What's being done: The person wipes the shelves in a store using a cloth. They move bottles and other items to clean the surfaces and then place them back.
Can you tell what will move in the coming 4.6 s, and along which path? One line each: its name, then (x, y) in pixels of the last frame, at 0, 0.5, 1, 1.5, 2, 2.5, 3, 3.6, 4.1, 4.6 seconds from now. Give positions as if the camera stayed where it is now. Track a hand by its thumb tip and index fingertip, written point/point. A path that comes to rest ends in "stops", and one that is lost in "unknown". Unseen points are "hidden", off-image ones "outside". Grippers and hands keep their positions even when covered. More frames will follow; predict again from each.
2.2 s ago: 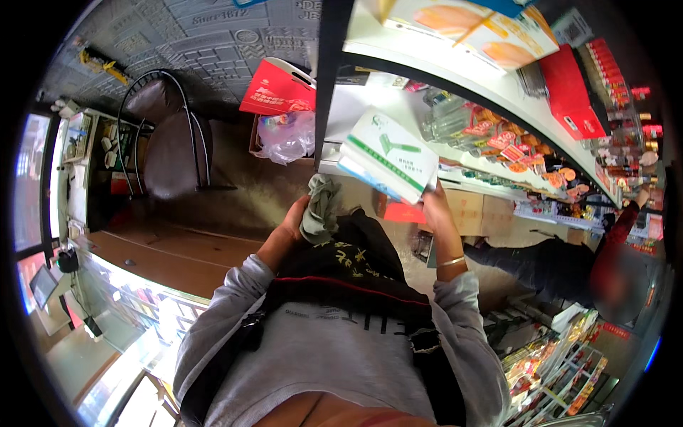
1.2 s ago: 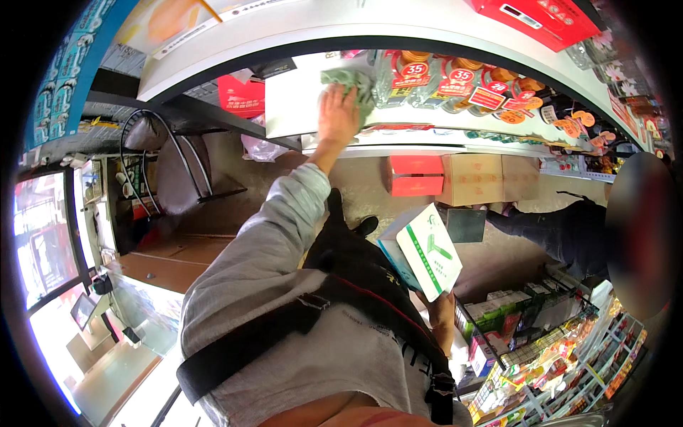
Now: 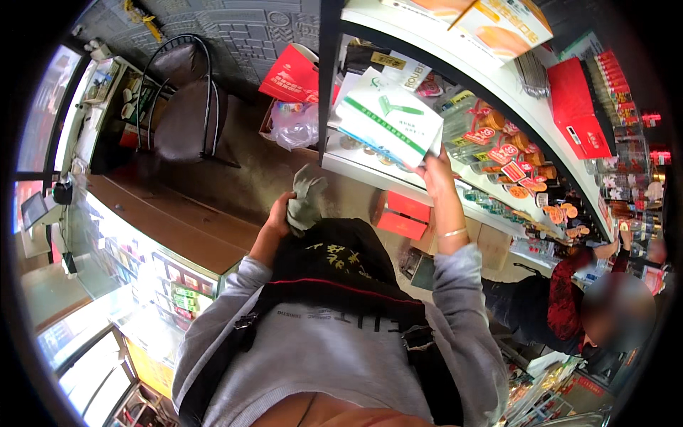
green cloth: (305, 200) (292, 212) (317, 223) (284, 265) (264, 320) (257, 304) (267, 262) (307, 216) (315, 59) (311, 130)
white and green flat boxes: (388, 120) (376, 112) stops
white tray of chewing gum: hidden hidden hidden (191, 306) (204, 301) (227, 285) (380, 158) (383, 104) stops
left hand: (292, 193)/(306, 196) (284, 203)/(298, 204) (307, 223)/(318, 223) (277, 274)/(285, 267) (256, 323)/(260, 316) (247, 300)/(255, 297) (261, 264)/(271, 262) (289, 207)/(301, 199) (331, 81)/(335, 63) (303, 143)/(308, 132)
right hand: (421, 151)/(426, 135) (421, 127)/(437, 112) (386, 132)/(379, 104) (268, 249)/(267, 248) (229, 296)/(234, 297) (254, 274)/(250, 272) (415, 171)/(409, 163) (396, 168)/(401, 157) (386, 218)/(385, 213) (369, 234)/(369, 227)

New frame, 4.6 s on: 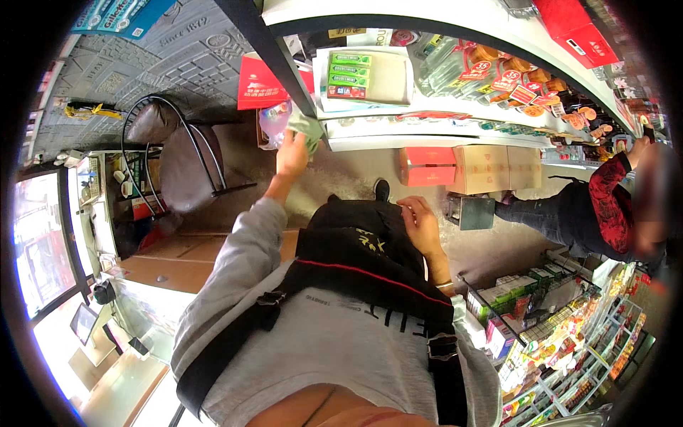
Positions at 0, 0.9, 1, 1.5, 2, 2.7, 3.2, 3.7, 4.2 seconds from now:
green cloth: (305, 128) (411, 118) (422, 140) (416, 141) (427, 170) (414, 128) (413, 122) stops
left hand: (304, 144)/(304, 131) (361, 139)/(374, 122) (372, 138)/(384, 121) (412, 138)/(414, 111) (431, 105)/(434, 102) (441, 27)/(437, 4) (428, 33)/(427, 10) (416, 18)/(416, 6) (429, 26)/(429, 13)
right hand: (404, 209)/(402, 202) (417, 133)/(420, 119) (426, 144)/(427, 133) (439, 130)/(450, 115) (429, 148)/(420, 134) (418, 95)/(452, 96) stops

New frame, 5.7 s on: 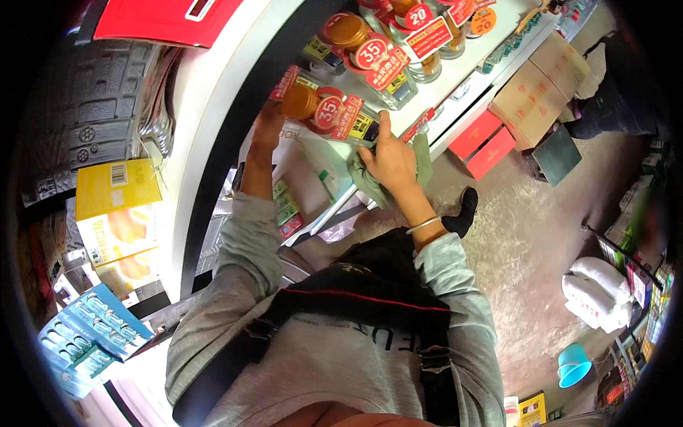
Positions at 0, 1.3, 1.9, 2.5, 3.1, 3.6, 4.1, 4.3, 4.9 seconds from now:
green cloth: (382, 175) (381, 173) (385, 172) (385, 170) (395, 242) (388, 230) (372, 215) (384, 227) (348, 116)
clear bottle with gold cap and red 35 tag: (333, 114) (333, 114) (333, 114) (333, 114) (333, 114) (351, 117) (362, 116) (398, 157) (557, 219)
clear bottle with gold cap and red 35 tag: (292, 85) (312, 61) (334, 33) hidden hidden hidden hidden hidden hidden
left hand: (285, 100)/(279, 88) (335, 81)/(333, 71) (340, 59)/(339, 47) (293, 78)/(287, 63) (384, 225)/(358, 192) (371, 204)/(375, 188) (355, 196)/(368, 185) (377, 225)/(385, 201) (378, 125)/(349, 103)
right hand: (362, 150)/(388, 112) (361, 152)/(387, 114) (364, 153)/(387, 115) (365, 156)/(391, 112) (370, 201)/(362, 191) (356, 148)/(375, 98) (350, 139)/(368, 104) (378, 179)/(400, 130) (532, 235)/(550, 204)

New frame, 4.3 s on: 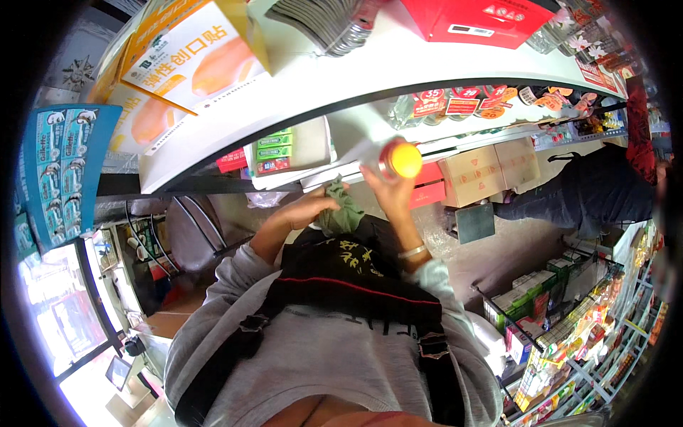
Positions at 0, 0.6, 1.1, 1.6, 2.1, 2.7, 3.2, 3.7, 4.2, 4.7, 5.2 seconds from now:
green cloth: (340, 209) (357, 111) (355, 132) (357, 116) (439, 218) (354, 226) (328, 227) (343, 215) (359, 210) (380, 200) (371, 171)
clear bottle with gold cap and red 35 tag: (396, 162) (476, 255) (483, 247) (481, 252) (494, 242) (398, 148) (357, 113) stops
left hand: (338, 205)/(349, 190) (373, 131)/(364, 102) (358, 93)/(346, 81) (360, 139)/(364, 120) (432, 229)/(440, 212) (343, 220)/(348, 216) (317, 225)/(325, 223) (332, 214)/(339, 210) (362, 210)/(361, 194) (335, 135)/(320, 95) (346, 128)/(342, 102)
right hand: (363, 170)/(397, 145) (449, 262)/(468, 246) (455, 254)/(467, 246) (453, 259)/(468, 245) (460, 251)/(476, 230) (366, 168)/(395, 138) (337, 124)/(372, 109) (341, 132)/(376, 108) (361, 192)/(356, 183) (381, 190)/(377, 183) (365, 162)/(365, 161)

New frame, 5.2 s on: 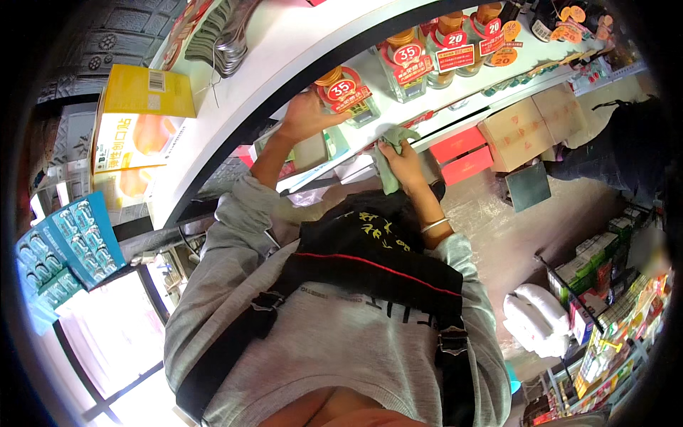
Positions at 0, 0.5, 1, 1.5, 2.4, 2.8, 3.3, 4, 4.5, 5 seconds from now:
green cloth: (392, 153) (385, 145) (386, 138) (388, 127) stops
clear bottle with gold cap and red 35 tag: hidden hidden hidden hidden (364, 6) (349, 26) (339, 63) (356, 75) (345, 68) (351, 70)
left hand: (346, 115)/(336, 90) (353, 122)/(340, 96) (310, 28)/(307, 13) outside outside (305, 1)/outside (276, 52)/(289, 37) (302, 64)/(295, 41) (279, 62)/(277, 47) (293, 25)/(292, 12)
right hand: (382, 144)/(385, 142) (374, 136)/(384, 137) (372, 138)/(385, 138) (369, 138)/(384, 138) (366, 136)/(382, 133) (367, 134)/(383, 132) (367, 135)/(385, 129) stops

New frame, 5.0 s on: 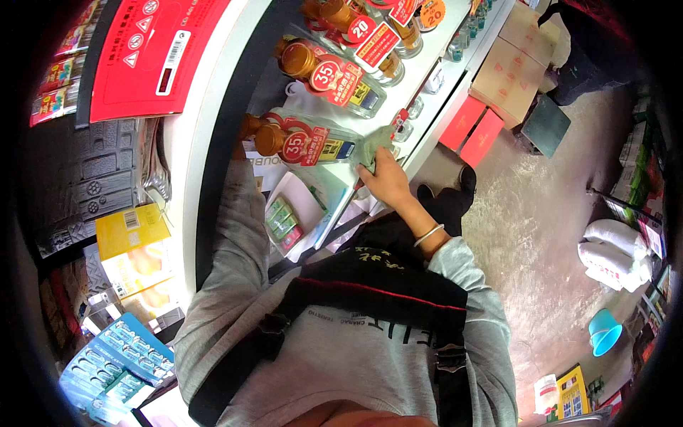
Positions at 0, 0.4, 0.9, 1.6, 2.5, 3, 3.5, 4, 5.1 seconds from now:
green cloth: (372, 147) (376, 148) (378, 160) (376, 153) (375, 153) (394, 178) (415, 196) (397, 224) (392, 182)
clear bottle with gold cap and red 35 tag: hidden hidden (274, 92) (277, 111) (265, 116) hidden hidden hidden hidden
left hand: (243, 98)/(237, 87) (247, 97)/(240, 86) (238, 119)/(229, 108) (239, 132)/(230, 123) (264, 134)/(252, 122) (259, 162)/(249, 152) (385, 204)/(388, 183) (370, 227)/(381, 208) (333, 191)/(334, 176)
right hand: (360, 169)/(375, 154) (364, 171)/(379, 155) (370, 176)/(383, 163) (366, 170)/(379, 161) (365, 170)/(376, 161) (383, 177)/(389, 165) (418, 214)/(413, 192) (388, 157)/(381, 132) (374, 160)/(366, 159)

